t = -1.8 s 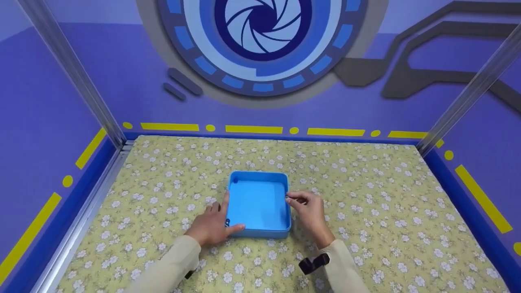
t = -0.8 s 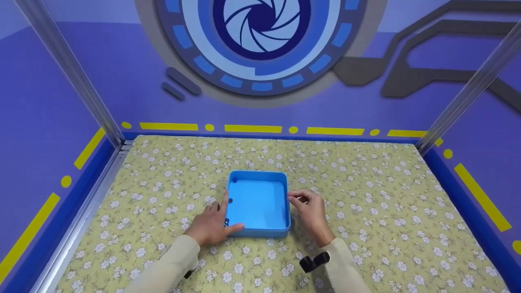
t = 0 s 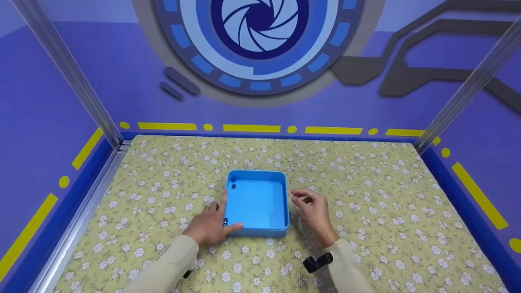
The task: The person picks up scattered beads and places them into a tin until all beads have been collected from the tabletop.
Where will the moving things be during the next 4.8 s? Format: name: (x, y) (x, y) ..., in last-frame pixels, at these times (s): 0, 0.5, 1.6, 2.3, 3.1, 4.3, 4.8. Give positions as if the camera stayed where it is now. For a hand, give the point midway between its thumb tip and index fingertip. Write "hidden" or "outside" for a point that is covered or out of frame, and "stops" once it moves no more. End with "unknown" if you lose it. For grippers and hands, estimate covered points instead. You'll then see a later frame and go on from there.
right hand: (295, 197) (299, 198) (307, 202) (313, 203) (317, 204) stops

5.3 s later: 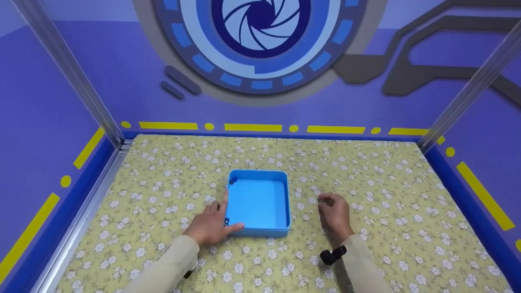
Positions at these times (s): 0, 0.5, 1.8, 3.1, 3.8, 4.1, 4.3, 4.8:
small dark bead: (321, 201) (320, 201) (322, 200) (318, 198) (313, 197) (312, 197) (311, 197) (305, 196)
right hand: (321, 202) (321, 203) (322, 201) (319, 200) (315, 200) (314, 200) (312, 199) (308, 198)

